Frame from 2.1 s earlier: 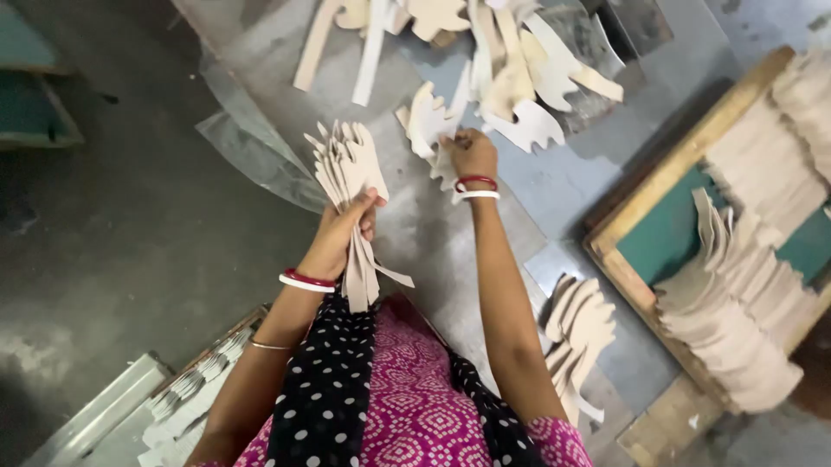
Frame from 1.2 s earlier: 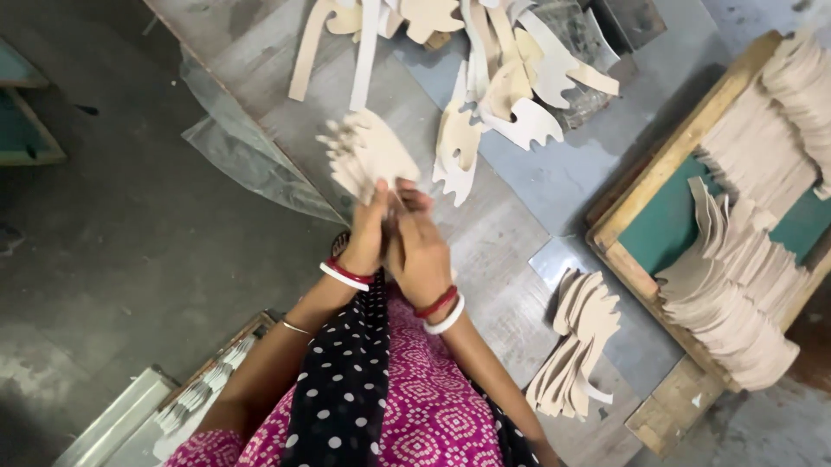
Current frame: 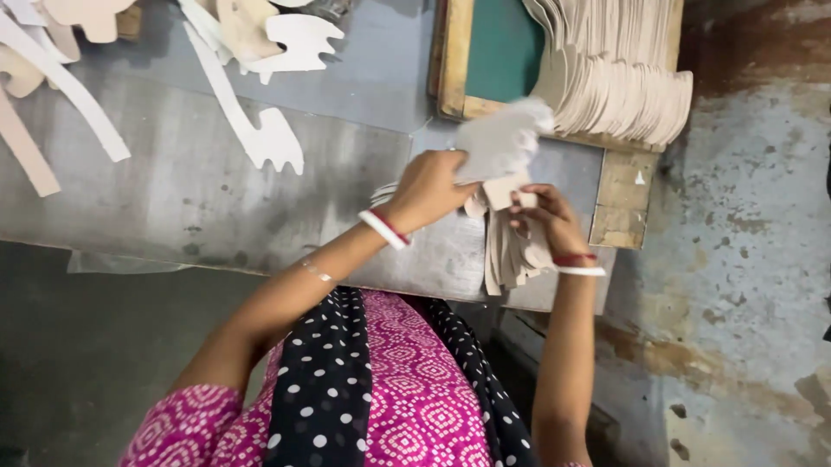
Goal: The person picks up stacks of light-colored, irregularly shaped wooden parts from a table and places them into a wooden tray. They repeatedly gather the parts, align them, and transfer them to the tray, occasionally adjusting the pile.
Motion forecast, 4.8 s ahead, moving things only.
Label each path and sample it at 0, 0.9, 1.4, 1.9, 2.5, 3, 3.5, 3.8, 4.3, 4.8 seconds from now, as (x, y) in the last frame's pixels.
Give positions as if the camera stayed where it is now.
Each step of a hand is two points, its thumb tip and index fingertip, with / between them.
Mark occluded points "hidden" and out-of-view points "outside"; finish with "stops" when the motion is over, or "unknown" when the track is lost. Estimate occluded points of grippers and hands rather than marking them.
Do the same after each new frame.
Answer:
bundle of beige cutouts: (487, 153) (472, 149) (162, 246) (129, 299) (63, 270) outside outside (11, 289) (71, 251) (145, 232)
cream pronged cutout: (506, 192) (486, 189) hidden hidden hidden hidden hidden hidden hidden hidden
white pronged cutout: (266, 140) (266, 140) (266, 140) (221, 167) (65, 249) hidden hidden hidden hidden hidden
beige long-tailed cutout: (13, 130) (13, 130) (13, 130) (13, 130) (13, 130) (52, 173) (263, 175) (323, 136) (355, 103) (154, 199)
white long-tailed cutout: (65, 84) (65, 84) (65, 84) (65, 84) (65, 84) (87, 127) (190, 182) (181, 170) stops
left hand: (481, 184)/(459, 175) (475, 167)/(455, 158) (166, 248)/(215, 247) (154, 292)/(169, 274) (80, 253)/(117, 251) outside/(10, 389) outside/(33, 342) (29, 275)/(63, 287) (100, 244)/(136, 242) (162, 228)/(199, 214)
right hand: (532, 211)/(529, 189) (565, 264)/(555, 263) (240, 127)/(180, 125) (200, 143)/(194, 133) (169, 280)/(115, 263) (50, 172)/(1, 148) (250, 177)/(240, 179) (344, 157)/(320, 158) (349, 146)/(370, 130) (254, 202)/(238, 193)

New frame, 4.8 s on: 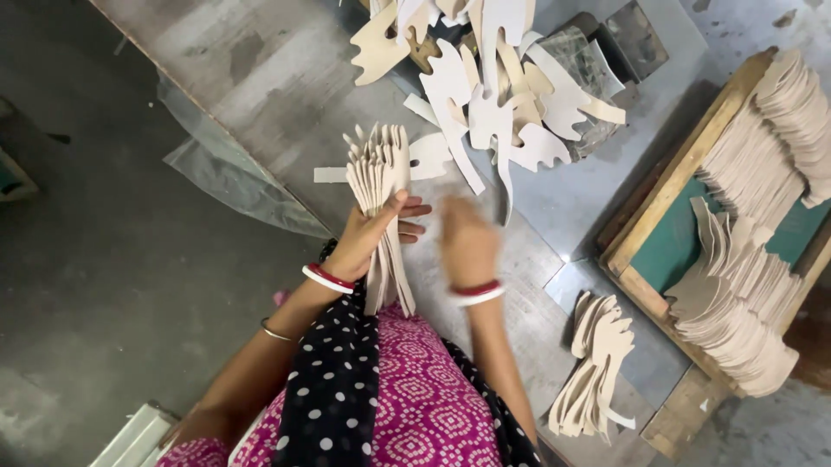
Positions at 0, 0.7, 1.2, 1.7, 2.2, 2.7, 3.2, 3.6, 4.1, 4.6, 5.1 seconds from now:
bundle of beige cutouts: (379, 188) (211, 177) (259, 179) (295, 181) (282, 170) (262, 161) (344, 182) (346, 178) (287, 182) (331, 185) (324, 195)
white long-tailed cutout: (428, 158) (428, 158) (428, 158) (428, 158) (428, 158) (435, 160) (393, 174) (359, 161) hidden hidden hidden
beige and white pronged cutout: (447, 84) (444, 93) (487, 188) (430, 243) stops
white pronged cutout: (490, 122) (490, 122) (490, 122) (483, 119) (289, 149) hidden hidden hidden hidden hidden hidden
white cutout with curled tail: (539, 148) (539, 148) (539, 148) (539, 148) (539, 148) (539, 148) (539, 148) (539, 148) (519, 161) (489, 146) (337, 181)
left hand: (400, 196)/(415, 200) (219, 163)/(239, 174) (277, 179)/(291, 187) (318, 183)/(331, 189) (295, 170)/(325, 175) (280, 162)/(289, 167) (373, 200)/(382, 195) (370, 195)/(381, 188) (312, 182)/(313, 197) (355, 188)/(362, 186) (341, 193)/(355, 182)
right hand: (452, 217)/(448, 204) (425, 141)/(443, 127) (517, 227)/(511, 222) (483, 147)/(509, 146) (341, 240)/(330, 207) (425, 171)/(460, 154) (405, 205)/(395, 210) (380, 219)/(397, 224) (495, 172)/(523, 195) (505, 174)/(511, 182) (364, 223)/(381, 189)

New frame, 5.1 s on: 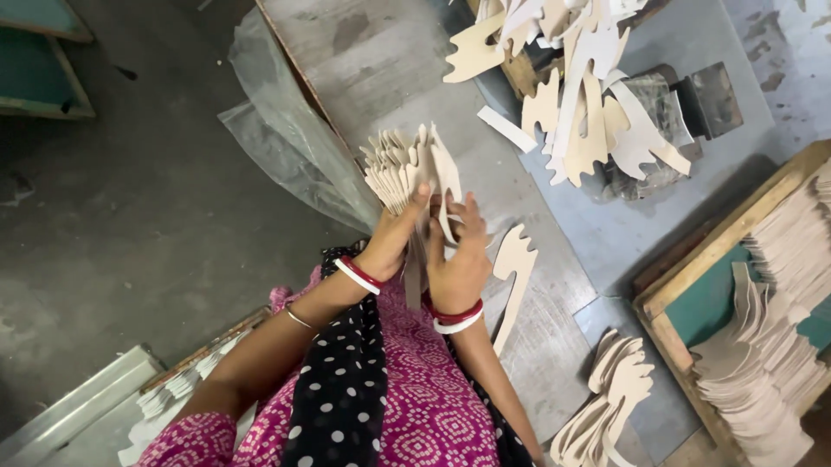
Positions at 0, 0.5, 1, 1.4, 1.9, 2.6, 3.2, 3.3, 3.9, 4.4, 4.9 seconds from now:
bundle of beige cutouts: (400, 184) (400, 165) (352, 171) (367, 176) (357, 161) (344, 135) (347, 161) (350, 161) (357, 166) (337, 162) (405, 151)
beige and white pronged cutout: (515, 259) (515, 259) (515, 259) (515, 259) (515, 259) (515, 259) (515, 259) (515, 259) (515, 259) (515, 259) (595, 231)
white cutout with curled tail: (444, 175) (426, 144) hidden hidden hidden hidden hidden hidden hidden hidden hidden
cream and white pronged cutout: (539, 109) (539, 109) (544, 116) (456, 126) (352, 142) hidden hidden hidden hidden hidden hidden
white cutout with beige tail: (638, 143) (638, 143) (638, 143) (638, 143) (638, 143) (638, 143) (627, 133) (618, 140) hidden hidden hidden
white pronged cutouts: hidden hidden hidden hidden hidden hidden hidden hidden hidden (542, 80) (555, 108)
left hand: (419, 187)/(430, 180) (425, 184)/(438, 181) (377, 172)/(385, 175) (391, 184)/(401, 180) (388, 174)/(397, 176) (364, 149)/(377, 152) (374, 179)/(381, 176) (378, 178)/(385, 177) (385, 184)/(392, 187) (365, 179)/(373, 183) (417, 176)/(425, 180)
right hand: (436, 221)/(463, 193) (436, 235)/(429, 212) (511, 133)/(540, 127) (474, 167)/(479, 154) (404, 240)/(395, 213) (508, 186)/(498, 177) (538, 107)/(569, 89) (538, 106)/(569, 89) (520, 119)/(532, 120) (540, 199)/(558, 194) (486, 249)/(503, 235)

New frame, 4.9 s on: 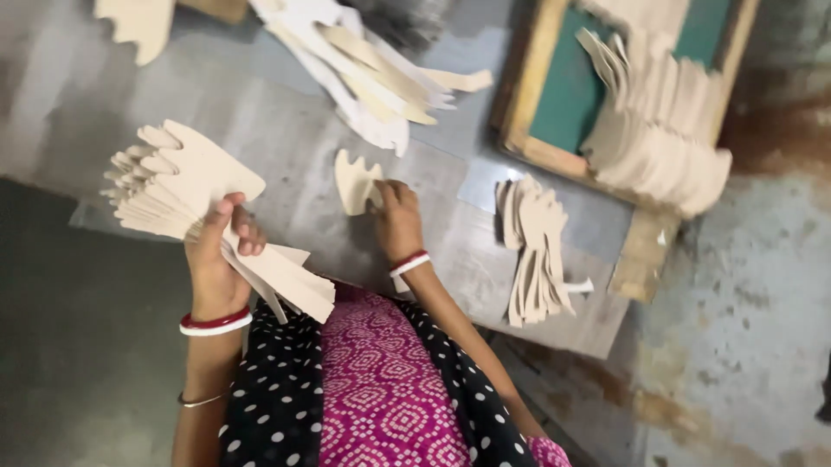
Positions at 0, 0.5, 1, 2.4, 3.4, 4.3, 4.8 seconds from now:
bundle of beige cutouts: (195, 192) (249, 179) (217, 190) (207, 224) (187, 238) (165, 245) (206, 220)
beige and white pronged cutout: (358, 184) (400, 216) (540, 224) hidden hidden hidden hidden
white pronged cutouts: (305, 19) (305, 19) (305, 19) (305, 19) (316, 77) (252, 155) (252, 155)
cream long-tailed cutout: hidden hidden hidden (343, 103) hidden (304, 124) (304, 124)
left hand: (227, 206)/(244, 200) (278, 198)/(292, 197) (248, 208)/(264, 204) (237, 231)/(253, 223) (219, 241)/(234, 231) (203, 244)/(212, 235) (245, 225)/(262, 210)
right hand: (375, 204)/(379, 182) (428, 228)/(421, 221) (553, 208)/(566, 201) (390, 110)/(388, 107) (358, 124)/(348, 93) (376, 156)/(374, 149) (299, 201)/(282, 191)

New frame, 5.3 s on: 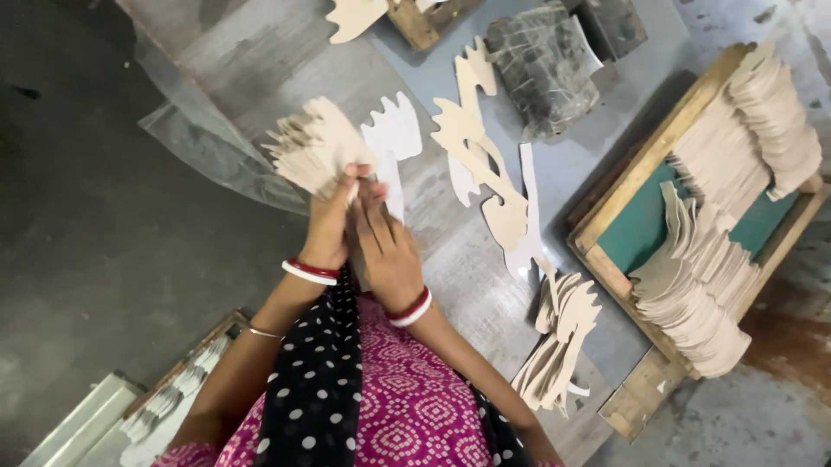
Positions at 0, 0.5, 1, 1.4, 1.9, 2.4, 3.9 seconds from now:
bundle of beige cutouts: (327, 158) (277, 146) (277, 156) (277, 154) (256, 165) (267, 161) (279, 166)
beige pronged cutout: (504, 218) (504, 218) (504, 218) (510, 210) (533, 197) stops
white and beige long-tailed cutout: (525, 249) (519, 261) (519, 253) (541, 210) (584, 159) (519, 193) (522, 177)
left hand: (350, 169)/(371, 169) (319, 158)/(316, 155) (319, 171)/(319, 169) (319, 171)/(319, 170) (297, 175)/(296, 175) (308, 174)/(306, 174) (318, 179)/(315, 177)
right hand: (365, 234)/(364, 197) (534, 208)/(536, 207) (527, 207)/(539, 197) (567, 182)/(570, 183) (617, 177)/(618, 170) (553, 206)/(550, 202) (527, 190)/(533, 179)

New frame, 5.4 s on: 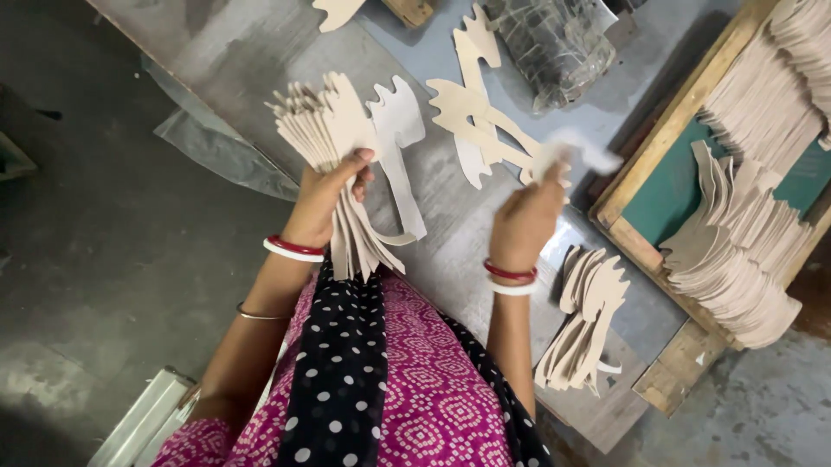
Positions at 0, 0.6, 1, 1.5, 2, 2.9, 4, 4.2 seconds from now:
bundle of beige cutouts: (328, 136) (272, 150) (247, 154) (250, 130) (382, 115) (318, 99) (324, 138) (328, 145)
cream long-tailed cutout: (458, 108) (458, 108) (458, 108) (458, 108) (458, 108) (458, 108) (465, 98) (355, 116)
white and beige long-tailed cutout: (566, 156) (422, 104) (406, 119) (444, 82) (419, 105) (376, 142) hidden hidden
left hand: (367, 159)/(367, 154) (308, 165)/(313, 162) (290, 169)/(290, 165) (296, 152)/(296, 147) (393, 129)/(387, 123) (335, 122)/(330, 122) (348, 156)/(363, 151) (354, 156)/(371, 151)
right hand: (528, 189)/(557, 162) (438, 150)/(436, 155) (438, 180)/(433, 180) (432, 148)/(429, 119) (390, 200)/(390, 176) (400, 202)/(409, 174) (478, 122)/(477, 106) (379, 186)/(366, 165)

